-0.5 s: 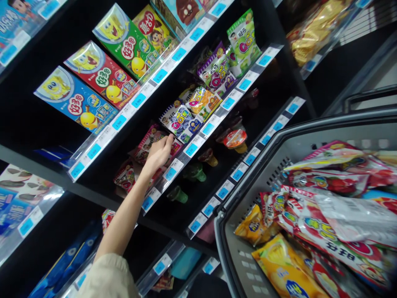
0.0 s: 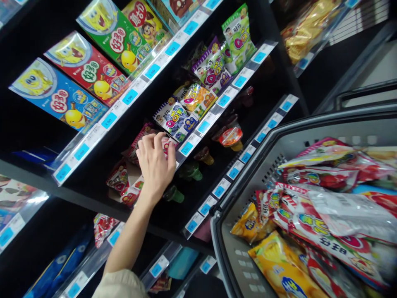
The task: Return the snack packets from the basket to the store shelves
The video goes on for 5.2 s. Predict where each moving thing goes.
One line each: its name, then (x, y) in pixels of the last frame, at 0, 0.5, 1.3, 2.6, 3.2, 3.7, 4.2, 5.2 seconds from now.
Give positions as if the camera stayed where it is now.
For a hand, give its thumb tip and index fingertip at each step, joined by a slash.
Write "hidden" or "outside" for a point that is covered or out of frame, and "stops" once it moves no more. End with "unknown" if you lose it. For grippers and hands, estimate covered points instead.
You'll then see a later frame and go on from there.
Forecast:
red and white lychee QQ candy packet: (326, 234) (326, 234) (326, 234) (377, 240) (368, 239) (359, 233) (351, 253) (377, 263)
left hand: (174, 145)/(170, 138) (303, 201)/(308, 206) (291, 217)/(310, 226) (338, 210)/(354, 217) (342, 217)/(363, 228) (310, 204)/(348, 219) (343, 229)/(325, 237) (336, 224)/(362, 242)

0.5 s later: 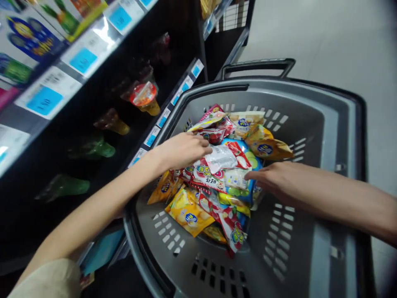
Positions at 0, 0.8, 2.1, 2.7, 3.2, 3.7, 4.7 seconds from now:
red and white lychee QQ candy packet: (207, 175) (207, 175) (230, 172) (226, 173) (223, 170) (220, 191) (227, 185)
left hand: (199, 156)/(202, 159) (192, 170)/(202, 172) (216, 158)/(222, 160) (217, 162)/(224, 165) (203, 157)/(219, 162) (217, 171)/(208, 182) (214, 167)/(222, 174)
right hand: (267, 182)/(260, 192) (248, 190)/(238, 176) (247, 188)/(243, 181) unknown

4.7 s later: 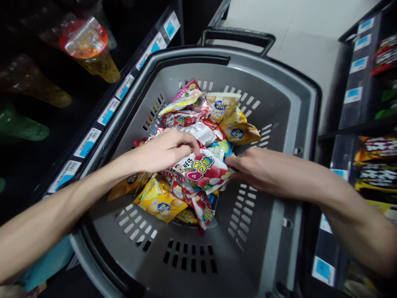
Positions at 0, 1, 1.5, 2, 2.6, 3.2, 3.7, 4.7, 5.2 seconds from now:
red and white lychee QQ candy packet: (202, 170) (207, 165) (213, 150) (210, 157) (210, 155) (211, 160) (211, 160) (216, 150) (216, 137)
left hand: (188, 151)/(197, 157) (215, 162)/(216, 141) (198, 144)/(197, 142) (205, 133)/(195, 140) (205, 125)/(190, 139) (205, 126)/(187, 141) (202, 128)/(189, 142) (203, 139)/(192, 136) (200, 136)/(192, 135)
right hand: (235, 172)/(240, 178) (222, 164)/(229, 171) (225, 145)/(226, 149) (226, 145)/(232, 160) (228, 138)/(228, 158) (230, 140)/(230, 157) (229, 141)/(228, 158) (232, 134)/(232, 153) unknown

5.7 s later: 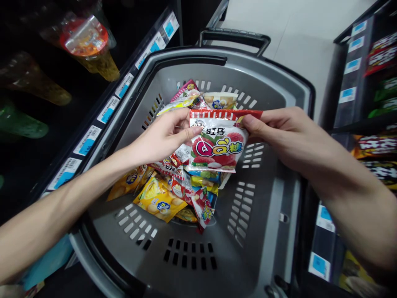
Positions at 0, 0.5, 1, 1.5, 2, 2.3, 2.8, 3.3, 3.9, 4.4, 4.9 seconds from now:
red and white lychee QQ candy packet: (217, 142) (217, 145) (218, 143) (219, 141) (220, 139) (220, 140) (227, 123) (235, 104) (250, 69) (241, 67) hidden
left hand: (209, 130)/(195, 134) (210, 128)/(198, 133) (210, 130)/(194, 134) (205, 135)/(201, 129) (202, 141)/(201, 125) (201, 140)/(201, 126) (206, 144)/(201, 127) (199, 135)/(215, 92) (201, 78)/(244, 46) (231, 88)/(261, 18) unknown
right hand: (238, 119)/(231, 136) (240, 118)/(233, 136) (241, 119)/(234, 136) (243, 118)/(232, 132) (243, 117)/(232, 133) (243, 118)/(232, 132) (256, 101)/(254, 123) (271, 86)/(262, 98) (285, 47)/(271, 60) (333, 10)/(266, 64) (249, 61)/(239, 81)

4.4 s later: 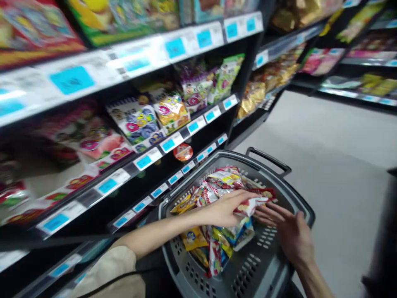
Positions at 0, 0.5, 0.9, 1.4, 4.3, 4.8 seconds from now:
red and white lychee QQ candy packet: (253, 204) (92, 197) (2, 223) (121, 215) (1, 197) (1, 197)
left hand: (242, 218)/(261, 196) (105, 202)/(95, 173) (37, 222)/(11, 208) (123, 228)/(121, 212) unknown
right hand: (299, 209)/(270, 206) (259, 201)/(255, 201) (254, 197)/(251, 197) (254, 190)/(252, 191) (190, 245)/(182, 220) (207, 217)/(206, 204)

